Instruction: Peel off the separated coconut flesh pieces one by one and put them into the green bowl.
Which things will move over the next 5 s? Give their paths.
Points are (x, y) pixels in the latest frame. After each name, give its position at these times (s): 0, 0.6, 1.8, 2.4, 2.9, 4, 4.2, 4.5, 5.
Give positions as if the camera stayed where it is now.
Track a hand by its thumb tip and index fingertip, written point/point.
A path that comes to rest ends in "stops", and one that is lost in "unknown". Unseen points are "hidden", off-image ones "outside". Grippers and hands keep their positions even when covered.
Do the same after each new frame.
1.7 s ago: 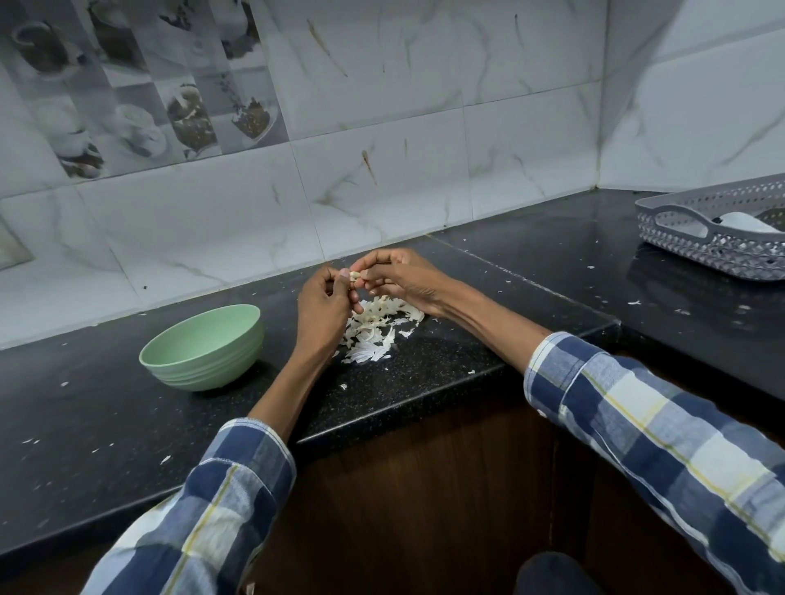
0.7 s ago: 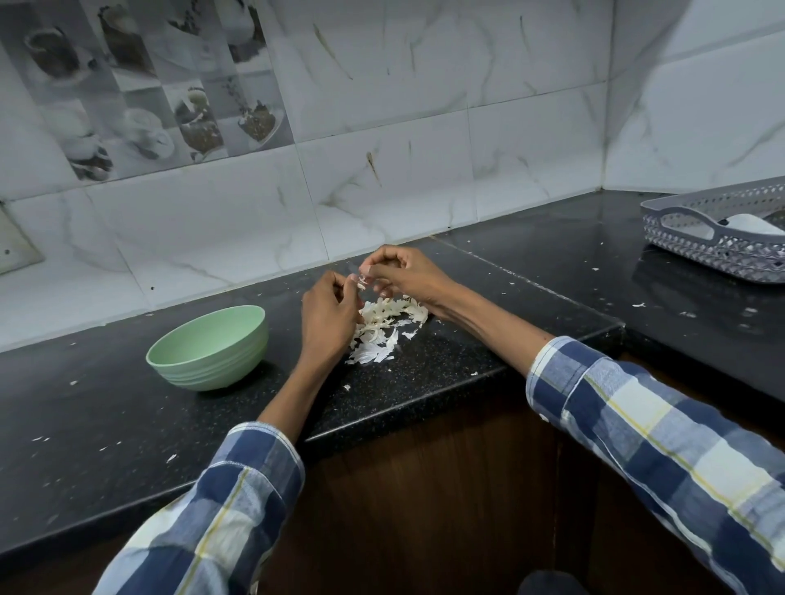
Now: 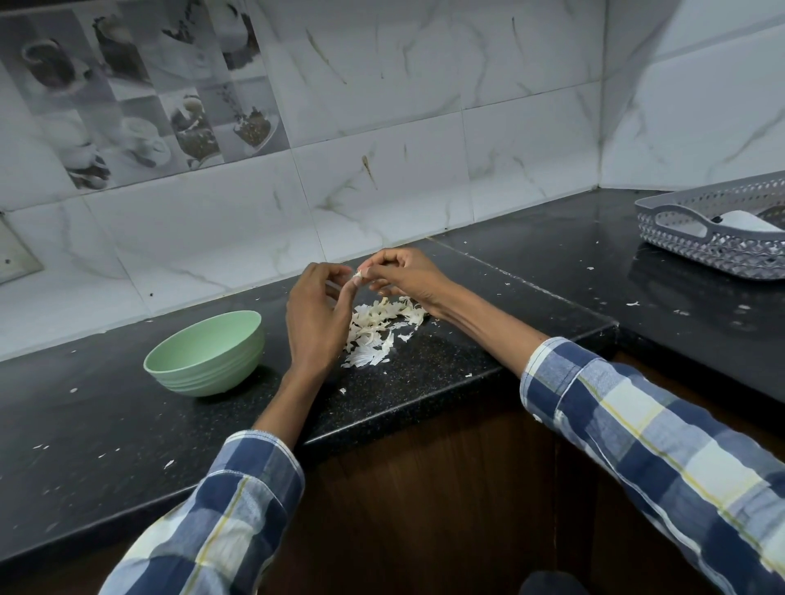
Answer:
small pale garlic clove: (358, 276) (361, 277) (355, 289) (362, 276) (269, 299) hidden hidden hidden hidden
left hand: (358, 274)/(351, 275) (339, 281)/(340, 285) (357, 289)/(358, 291) (364, 300)/(352, 311) (226, 280)/(233, 283) (350, 290)/(352, 290) (339, 291)/(344, 294) (357, 293)/(355, 295) (368, 292)/(360, 287)
right hand: (360, 277)/(363, 274) (366, 277)/(357, 277) (358, 289)/(365, 286) (368, 278)/(369, 273) (277, 297)/(279, 295) (383, 297)/(379, 295) (384, 300)/(380, 299) (381, 290)/(378, 285) (378, 286)/(374, 283)

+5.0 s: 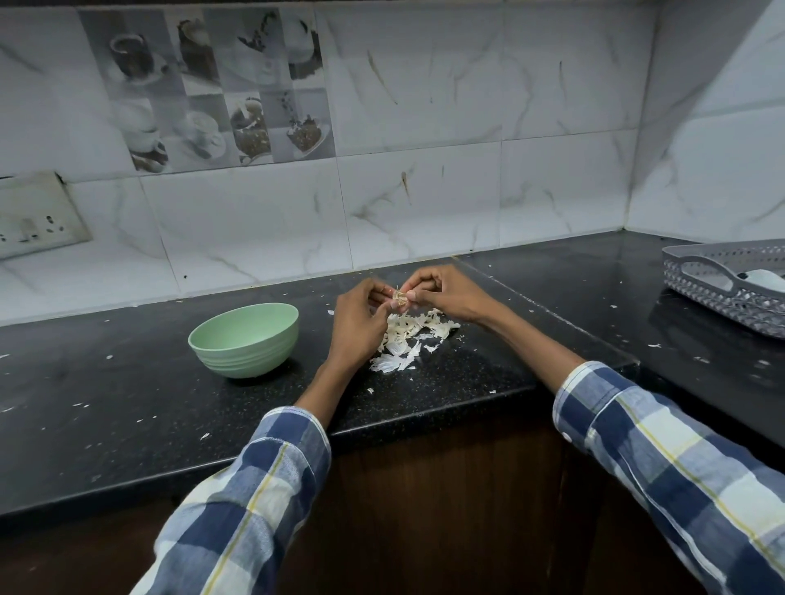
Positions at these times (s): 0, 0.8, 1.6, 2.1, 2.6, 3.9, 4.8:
small pale garlic clove: (399, 299) (426, 300) (425, 284) (416, 301) (407, 291) (449, 322) (446, 323)
left hand: (401, 301)/(394, 295) (385, 306)/(391, 304) (407, 303)/(401, 306) (422, 308)/(410, 302) (405, 292)/(401, 293) (404, 290)/(400, 312) (404, 294)/(400, 314)
right hand: (411, 297)/(406, 294) (425, 301)/(423, 301) (424, 293)/(430, 301) (415, 303)/(424, 317) (406, 299)/(410, 305) (452, 322)/(455, 324) (461, 321)/(458, 323)

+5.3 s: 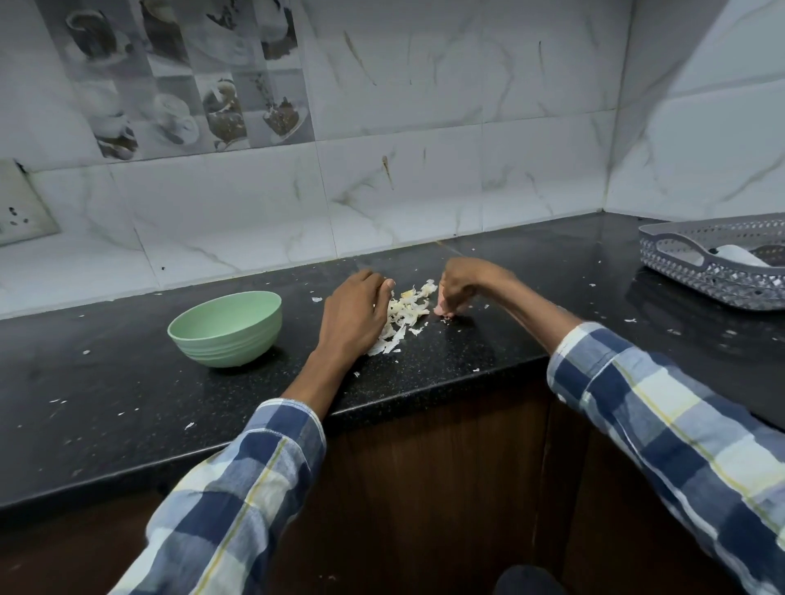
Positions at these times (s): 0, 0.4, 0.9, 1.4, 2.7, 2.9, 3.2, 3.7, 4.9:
small pale garlic clove: (439, 312) (373, 277) (383, 271) (375, 268) (380, 271) (377, 274) (384, 270) (382, 272) (376, 270)
left hand: (388, 279)/(385, 300) (372, 272)/(371, 273) (374, 271)/(375, 271) (373, 273)/(374, 275) (379, 275)/(376, 279) (375, 274)/(373, 277) (386, 275)/(378, 269) (380, 277)/(378, 278) (373, 260)/(380, 285)
right hand: (445, 308)/(446, 307) (380, 284)/(377, 278) (384, 280)/(382, 268) (382, 274)/(379, 266) (380, 275)/(383, 275) stops

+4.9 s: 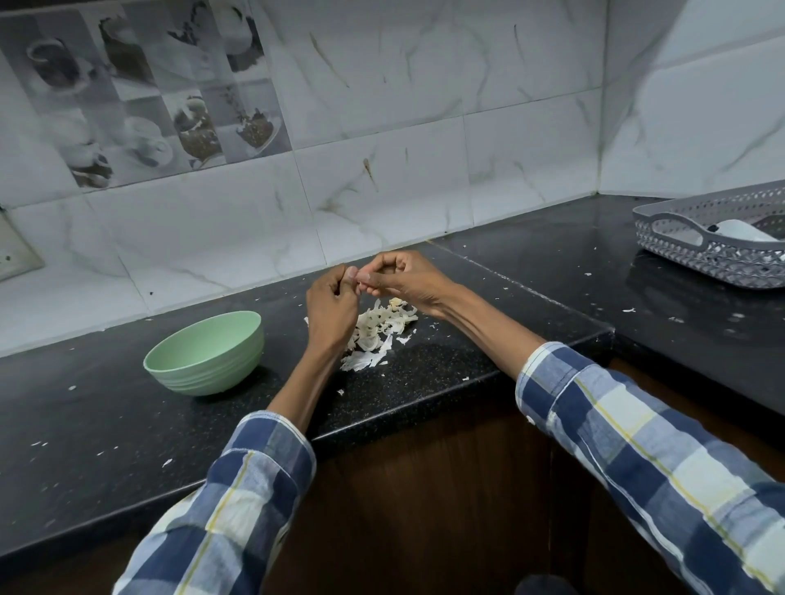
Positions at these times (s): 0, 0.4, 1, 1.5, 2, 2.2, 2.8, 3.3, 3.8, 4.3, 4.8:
small pale garlic clove: (356, 278) (357, 282) (359, 281) (356, 279) (365, 275) (368, 270) (364, 278) (369, 270) (366, 268) (336, 277) hidden
left hand: (352, 269)/(361, 294) (347, 274)/(361, 294) (350, 270)/(363, 293) (346, 272)/(361, 293) (353, 273)/(367, 293) (356, 272)/(369, 295) (364, 281)/(370, 301) (367, 293)/(372, 282) (362, 271)/(353, 274) (333, 282)/(337, 279) (242, 320)/(256, 305)
right hand: (364, 283)/(364, 281) (363, 285)/(361, 281) (364, 283)/(359, 281) (361, 275)/(360, 279) (368, 273)/(367, 279) (373, 268)/(370, 274) (363, 280)/(363, 276) (374, 271)/(367, 265) (371, 274)/(362, 257) (359, 276)/(362, 278) (367, 313)/(367, 315)

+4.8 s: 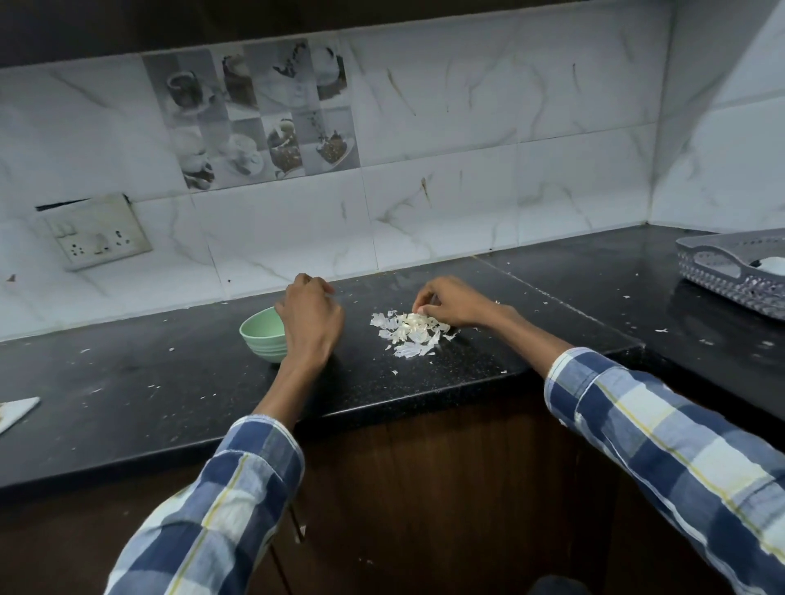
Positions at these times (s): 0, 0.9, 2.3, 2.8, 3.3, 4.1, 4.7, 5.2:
small pale garlic clove: hidden hidden (421, 296) (426, 294) (429, 301) (422, 289) (466, 315) (463, 320)
left hand: (320, 304)/(330, 293) (404, 283)/(401, 309) (409, 297)/(413, 296) (429, 298)/(420, 294) (420, 297)/(416, 286) (411, 294)/(411, 292) (418, 303)/(417, 299) (408, 303)/(415, 298)
right hand: (419, 311)/(418, 313) (420, 303)/(423, 306) (426, 301)/(429, 299) (426, 296)/(428, 293) (429, 301)/(432, 300) (426, 282)/(420, 291) (465, 317)/(467, 314) (469, 321)/(471, 322)

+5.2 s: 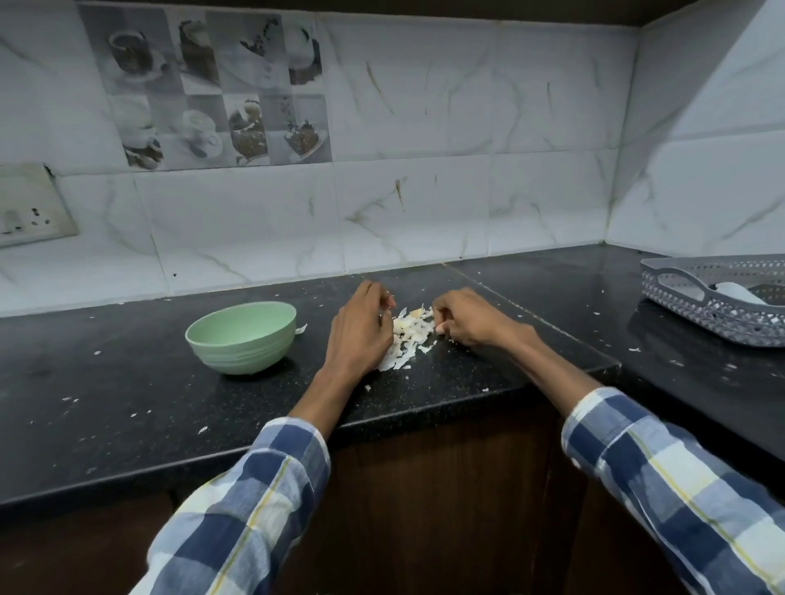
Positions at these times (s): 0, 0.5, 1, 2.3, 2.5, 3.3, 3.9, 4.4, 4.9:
small pale garlic clove: (438, 331) (435, 312) (387, 286) (379, 294) stops
left hand: (382, 311)/(389, 306) (382, 302)/(384, 297) (385, 292)/(385, 296) (373, 295)/(373, 296) (375, 297)/(377, 300) (368, 295)/(373, 297) (375, 300)/(377, 303) (381, 294)/(380, 300) (377, 292)/(374, 294)
right hand: (443, 331)/(446, 333) (436, 302)/(438, 305) (392, 286)/(390, 283) (384, 301)/(385, 288) (382, 304)/(384, 290) (385, 301)/(379, 293) (389, 297)/(381, 292) (388, 294)/(384, 290) (384, 300)/(384, 290)

